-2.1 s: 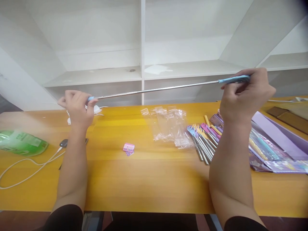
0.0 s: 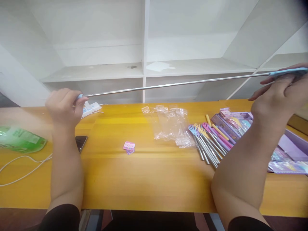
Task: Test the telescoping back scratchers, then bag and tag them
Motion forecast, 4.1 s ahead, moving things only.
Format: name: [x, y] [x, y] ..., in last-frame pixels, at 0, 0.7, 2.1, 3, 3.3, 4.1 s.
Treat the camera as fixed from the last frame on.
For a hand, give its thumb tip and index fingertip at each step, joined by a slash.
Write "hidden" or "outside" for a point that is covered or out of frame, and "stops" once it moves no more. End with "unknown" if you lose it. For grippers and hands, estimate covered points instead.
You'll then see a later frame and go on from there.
blue telescoping back scratcher: [176, 84] [143, 97] [141, 116] [162, 115] [170, 128] [161, 117]
clear plastic sleeve bag: hidden hidden hidden hidden [161, 125] [148, 113]
left hand: [88, 96]/[79, 101] [113, 106]/[106, 108] [134, 119]/[127, 120] [138, 123]/[131, 131] [138, 123]/[131, 130] [138, 125]/[133, 132]
right hand: [280, 80]/[287, 77] [192, 90]/[186, 89] [170, 115]/[156, 110] [154, 119]/[159, 115] [150, 128]/[153, 123] [153, 121]/[160, 120]

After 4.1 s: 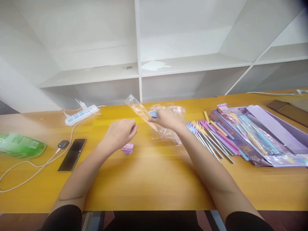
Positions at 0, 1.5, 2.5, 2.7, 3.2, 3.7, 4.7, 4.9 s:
blue telescoping back scratcher: [158, 116] [144, 119] [139, 117] [140, 116] [138, 116] [133, 116] [109, 102] [107, 99]
clear plastic sleeve bag: [144, 114] [128, 115] [113, 107] [113, 106] [110, 109] [100, 99] [90, 86] [90, 83]
left hand: [135, 126]/[130, 133] [134, 116]/[132, 113] [129, 115]/[120, 104] [129, 115]/[123, 105] [132, 118]/[131, 112] [137, 120]/[135, 113] [141, 126]/[138, 111] [141, 129]/[140, 110]
right hand: [149, 121]/[156, 120] [138, 119]/[142, 106] [139, 120]/[152, 131] [142, 118]/[143, 124] [139, 120]/[143, 117] [135, 120]/[142, 113] [141, 124]/[140, 127] [142, 124]/[141, 127]

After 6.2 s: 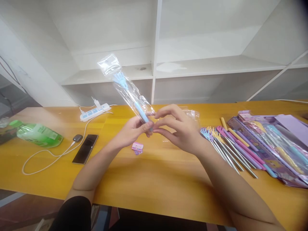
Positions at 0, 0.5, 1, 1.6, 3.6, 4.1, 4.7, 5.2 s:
blue telescoping back scratcher: [133, 101] [134, 107] [124, 112] [123, 119] [148, 145] [147, 149] stops
clear plastic sleeve bag: [128, 92] [125, 93] [110, 101] [103, 107] [149, 142] [149, 145] stops
pink paper tag: [138, 146] [138, 146] [138, 146] [138, 146] hidden hidden [151, 114] [157, 120]
left hand: [154, 122]/[154, 127] [159, 132]/[156, 131] [156, 133]/[151, 140] [161, 137]/[156, 140] [159, 119]/[157, 125] [152, 119]/[153, 123] [149, 115]/[151, 120] [147, 118]/[146, 125]
right hand: [156, 128]/[156, 129] [155, 123]/[159, 118] [151, 128]/[158, 134] [155, 123]/[157, 137] unknown

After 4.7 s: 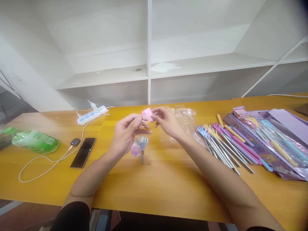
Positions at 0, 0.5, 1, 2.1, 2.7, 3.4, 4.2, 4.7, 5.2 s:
blue telescoping back scratcher: [142, 150] [143, 152] [143, 152] [145, 154] [144, 155] [144, 155] [146, 145] [143, 143] [147, 144]
pink paper tag: [147, 115] [151, 121] [144, 128] [141, 137] [140, 139] [146, 136] [146, 119] [144, 119] [151, 124]
left hand: [142, 117]/[146, 121] [141, 120]/[141, 127] [139, 119]/[147, 128] [142, 122]/[151, 128] [140, 121]/[149, 125] [145, 124]/[154, 132] [150, 122]/[154, 128] [146, 124]/[150, 134] [155, 128]/[157, 140]
right hand: [150, 115]/[151, 114] [161, 126]/[164, 122] [155, 128]/[153, 128] [158, 134]/[142, 133] [155, 138]/[147, 137] [149, 139]/[148, 124] [158, 119]/[144, 117] [157, 131]/[149, 129] [155, 123]/[153, 126]

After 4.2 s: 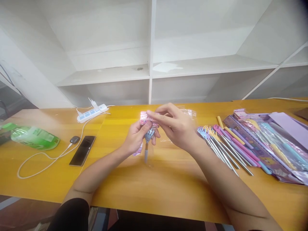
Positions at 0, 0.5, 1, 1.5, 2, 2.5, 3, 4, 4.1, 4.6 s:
blue telescoping back scratcher: [147, 144] [144, 142] [148, 144] [148, 137] [152, 140] [149, 140] [143, 133] [284, 142] stops
clear plastic sleeve bag: [148, 141] [146, 140] [149, 142] [150, 135] [154, 138] [151, 139] [139, 128] [282, 139] stops
pink paper tag: [147, 118] [146, 118] [152, 123] [154, 125] [157, 128] [151, 123] [123, 105] hidden hidden hidden
left hand: [151, 122]/[155, 127] [147, 123]/[150, 133] [156, 128]/[157, 139] [158, 132]/[157, 144] [163, 143]/[161, 147] [158, 130]/[158, 127] [137, 109]/[134, 109] [152, 140]/[154, 140] stops
right hand: [159, 119]/[145, 116] [158, 130]/[150, 128] [156, 123]/[154, 125] [150, 129]/[158, 127] [146, 134]/[160, 128] [177, 98]/[172, 113] [144, 141]/[145, 140] [276, 129]/[285, 126] unknown

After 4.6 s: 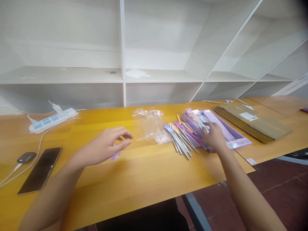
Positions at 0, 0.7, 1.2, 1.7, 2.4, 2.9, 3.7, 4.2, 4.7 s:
blue scratcher claw on metal shaft: [174, 137] [173, 136] [176, 136] [210, 141] [205, 131] [148, 101] [192, 91] [194, 91] [203, 99]
light blue handle grip: [204, 146] [204, 146] [204, 146] [204, 142] [191, 125] [107, 117] [126, 129] [126, 126] [126, 135]
left hand: [130, 141]/[132, 141] [133, 143]/[133, 145] [134, 143]/[133, 145] [134, 143]/[133, 146] [140, 142]/[140, 138] [113, 115]/[116, 121] [128, 131]/[133, 127] [126, 130]/[132, 125] [125, 138]/[132, 137]
right hand: [199, 128]/[200, 126] [178, 141]/[177, 140] [176, 138]/[180, 140] [204, 142]/[207, 145] [197, 135]/[207, 144] [140, 111]/[142, 123] [178, 93]/[173, 97] [171, 100]/[164, 107] [173, 114]/[166, 120]

